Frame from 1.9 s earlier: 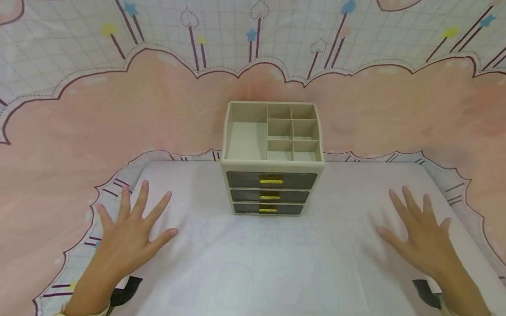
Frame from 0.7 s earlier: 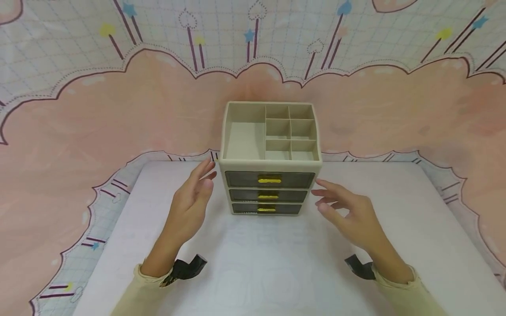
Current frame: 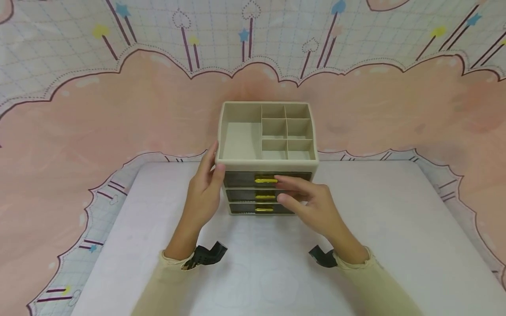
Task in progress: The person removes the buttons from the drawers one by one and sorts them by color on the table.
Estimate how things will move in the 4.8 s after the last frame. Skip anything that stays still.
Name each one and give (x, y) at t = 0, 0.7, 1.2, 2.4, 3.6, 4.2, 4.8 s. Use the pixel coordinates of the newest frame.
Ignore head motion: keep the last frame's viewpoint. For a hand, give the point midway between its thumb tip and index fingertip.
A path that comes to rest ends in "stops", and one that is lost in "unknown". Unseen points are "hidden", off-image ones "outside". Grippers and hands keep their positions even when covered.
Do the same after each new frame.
smoky plastic drawer with gold handle: (266, 180) (266, 179) (267, 179) (267, 187) (270, 199) (270, 205) (269, 206)
right hand: (272, 189) (256, 183) (256, 181) (261, 199) (264, 222) (264, 237) (262, 246)

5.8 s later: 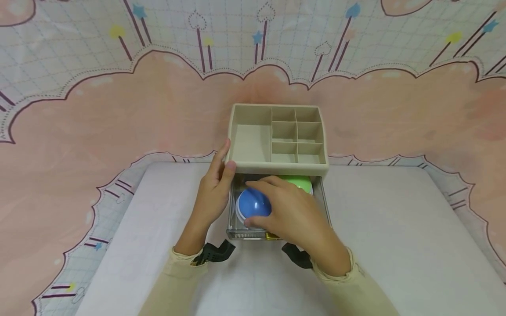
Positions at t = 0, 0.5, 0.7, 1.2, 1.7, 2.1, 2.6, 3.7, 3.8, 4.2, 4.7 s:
blue button with white base: (255, 205) (255, 205) (255, 205) (256, 204) (262, 201) (289, 196) (332, 183) (354, 175) (352, 175) (338, 186) (334, 195)
right hand: (241, 204) (243, 206) (244, 205) (244, 204) (250, 200) (277, 198) (320, 181) (344, 167) (341, 169) (327, 183) (323, 192)

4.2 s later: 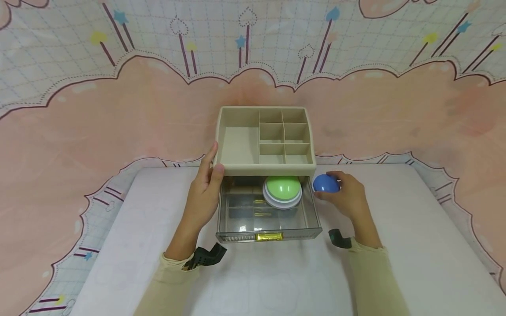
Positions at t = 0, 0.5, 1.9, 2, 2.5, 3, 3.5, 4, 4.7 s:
blue button with white base: (326, 186) (322, 196) (324, 208) stops
green button with white base: (282, 190) (282, 190) (282, 190) (282, 190) (282, 190) (282, 190) (275, 192) (272, 196) (268, 201)
right hand: (317, 183) (314, 192) (317, 195) (319, 188) (318, 169) (280, 190) (266, 196) (266, 203) (262, 203)

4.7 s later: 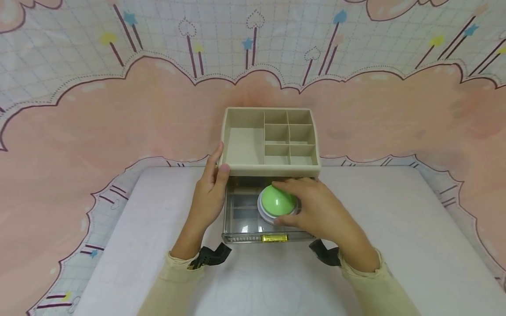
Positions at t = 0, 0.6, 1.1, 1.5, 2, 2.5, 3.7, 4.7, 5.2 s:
green button with white base: (277, 202) (279, 199) (319, 185) (349, 175) (365, 180) (368, 191) (363, 212) (345, 236) (342, 239)
right hand: (268, 204) (270, 199) (314, 187) (345, 173) (362, 177) (366, 189) (357, 208) (337, 234) (333, 239)

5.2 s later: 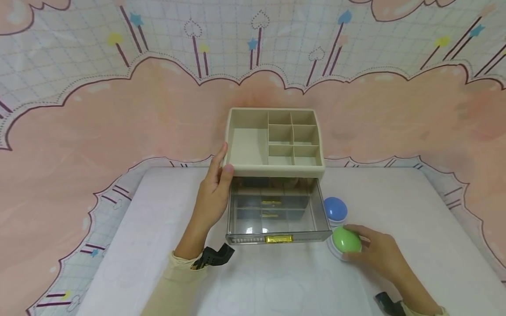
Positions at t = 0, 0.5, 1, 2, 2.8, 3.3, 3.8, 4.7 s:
smoky plastic drawer with gold handle: (277, 212) (277, 212) (277, 212) (276, 211) (274, 198) (274, 197) stops
right hand: (336, 241) (334, 242) (331, 230) (308, 224) (302, 199) (302, 196) (291, 213) (269, 205)

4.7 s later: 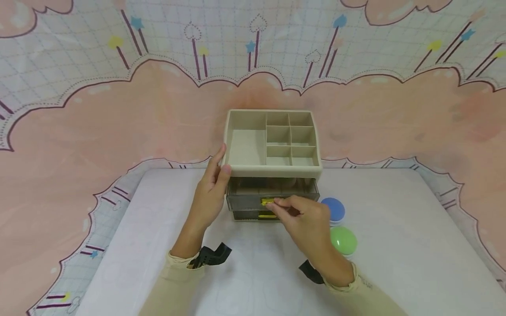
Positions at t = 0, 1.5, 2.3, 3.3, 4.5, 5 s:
smoky plastic drawer with gold handle: hidden (269, 202) (269, 209) (270, 221) stops
right hand: (267, 205) (263, 206) (264, 215) (266, 244) (240, 215) (239, 217)

